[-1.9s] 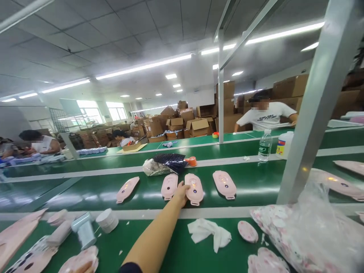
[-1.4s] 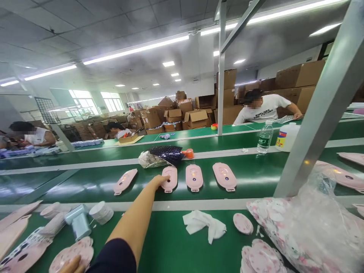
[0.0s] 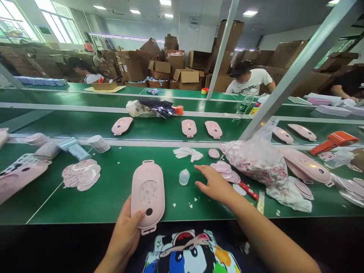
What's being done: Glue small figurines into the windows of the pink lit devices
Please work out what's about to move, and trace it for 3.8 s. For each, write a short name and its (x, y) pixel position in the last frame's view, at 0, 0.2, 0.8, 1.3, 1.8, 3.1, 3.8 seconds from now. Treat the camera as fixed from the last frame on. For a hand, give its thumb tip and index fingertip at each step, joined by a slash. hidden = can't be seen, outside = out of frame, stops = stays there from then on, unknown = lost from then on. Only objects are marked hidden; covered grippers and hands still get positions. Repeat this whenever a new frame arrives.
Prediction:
pink oval device: (148, 195) (142, 203) (146, 200) (144, 208) (141, 213) (156, 208) (158, 208)
clear glue bottle with yellow tip: (184, 177) (184, 177) (184, 177) (184, 177) (184, 177) (196, 237) (196, 236)
left hand: (147, 203)/(140, 190) (141, 211)/(134, 196) (143, 216)/(141, 194) (139, 228)/(141, 197) (125, 223)/(134, 193) (156, 238)/(145, 209) (158, 237)/(147, 208)
right hand: (200, 181)/(195, 167) (212, 182)/(210, 176) (222, 187)/(219, 188) (216, 186)/(212, 183) (188, 184)/(191, 168) (201, 236)/(187, 230) (204, 239)/(190, 230)

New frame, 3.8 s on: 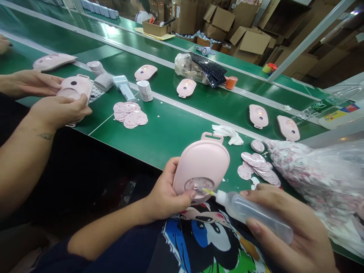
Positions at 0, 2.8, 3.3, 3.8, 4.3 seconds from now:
clear glue bottle with yellow tip: (251, 213) (232, 157) stops
small white and pink figurine: hidden hidden (224, 183) (208, 177) (207, 176)
right hand: (254, 219)/(243, 204) outside/(361, 157) (226, 185)/(220, 174) (216, 182)/(210, 178) (218, 182)/(231, 155)

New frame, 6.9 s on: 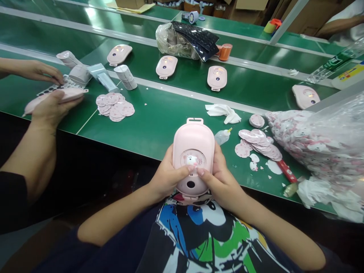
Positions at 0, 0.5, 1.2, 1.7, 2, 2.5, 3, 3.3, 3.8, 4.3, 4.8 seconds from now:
pink oval device: (193, 159) (193, 158) (193, 159) (193, 159) (192, 158) (194, 159) (198, 158) (198, 158) (197, 159) (186, 155) (180, 152)
small white and pink figurine: (192, 160) (191, 161) (191, 160) (191, 160) (190, 159) (185, 159) (197, 174) (198, 177) (197, 178) (225, 158) (220, 157)
left hand: (196, 165)/(185, 145) (197, 167)/(185, 146) (196, 163)/(185, 146) (196, 164)/(185, 146) (194, 164)/(184, 146) (185, 163)/(187, 142) (196, 175)/(192, 144) (194, 179)/(191, 144) (191, 181)/(191, 144) (162, 171)/(179, 138) (162, 157)/(165, 134)
right hand: (198, 167)/(210, 136) (198, 168)/(211, 137) (198, 168)/(209, 138) (197, 168)/(208, 137) (197, 169)/(206, 137) (200, 168)/(213, 137) (196, 179)/(196, 170) (193, 183)/(198, 174) (191, 186)/(199, 177) (221, 164)/(223, 156) (226, 158)/(225, 150)

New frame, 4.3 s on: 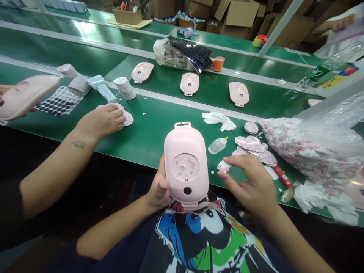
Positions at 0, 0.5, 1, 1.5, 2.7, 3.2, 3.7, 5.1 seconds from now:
pink oval device: (186, 165) (180, 161) (180, 166) (176, 167) (187, 163) (192, 168) (194, 166) (195, 167)
small white and pink figurine: hidden hidden hidden hidden (243, 167) (193, 170) (197, 169) (196, 173)
left hand: (163, 182)/(178, 148) (162, 167)/(165, 143) (167, 181)/(167, 150) (164, 171)/(161, 150) (179, 162)/(173, 148) (186, 172)/(184, 153) (189, 171)/(185, 151) (193, 178)/(186, 155)
right hand: (220, 172)/(221, 164) (225, 165)/(223, 158) (216, 192)/(211, 190) (248, 158)/(244, 151) (245, 168)/(237, 158) (197, 175)/(195, 171) (209, 174)/(208, 162) (207, 172)/(218, 144)

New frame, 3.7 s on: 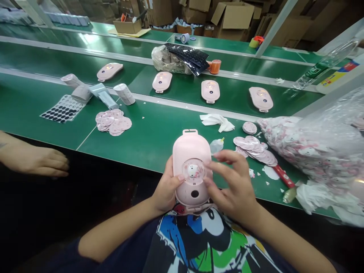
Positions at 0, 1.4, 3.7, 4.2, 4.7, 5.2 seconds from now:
pink oval device: (192, 168) (193, 169) hidden (217, 90) stops
pink oval device: (162, 81) (162, 81) (162, 81) (194, 51) (180, 52) (180, 155)
left hand: (185, 173)/(182, 154) (190, 180)/(183, 157) unknown
right hand: (205, 176)/(203, 163) (204, 174)/(214, 146) unknown

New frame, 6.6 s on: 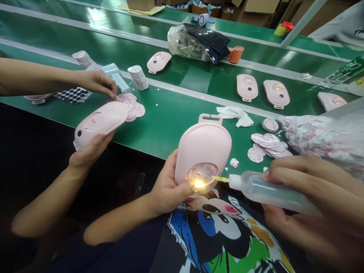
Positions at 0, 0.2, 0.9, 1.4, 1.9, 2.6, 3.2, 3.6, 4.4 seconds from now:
pink oval device: (203, 155) (205, 158) (208, 158) (209, 157) (209, 158) (209, 158) (201, 156) (194, 154) (202, 156)
clear glue bottle with yellow tip: (270, 191) (266, 192) (265, 192) (266, 192) (265, 195) (264, 195) (309, 153) (241, 137) (246, 136)
left hand: (197, 185)/(189, 150) (199, 190)/(191, 154) (199, 188)/(194, 153) (199, 187)/(194, 152) (200, 187)/(195, 155) (200, 186)/(195, 155) (194, 180)/(189, 149) (194, 167)/(189, 146) (203, 174)/(193, 146)
right hand: (269, 196)/(266, 182) (267, 199)/(261, 182) (262, 200)/(257, 183) (263, 200)/(259, 183) (262, 202)/(256, 186) (259, 203)/(255, 187) (306, 162)/(295, 150) (234, 144)/(244, 133) (214, 166)/(230, 131)

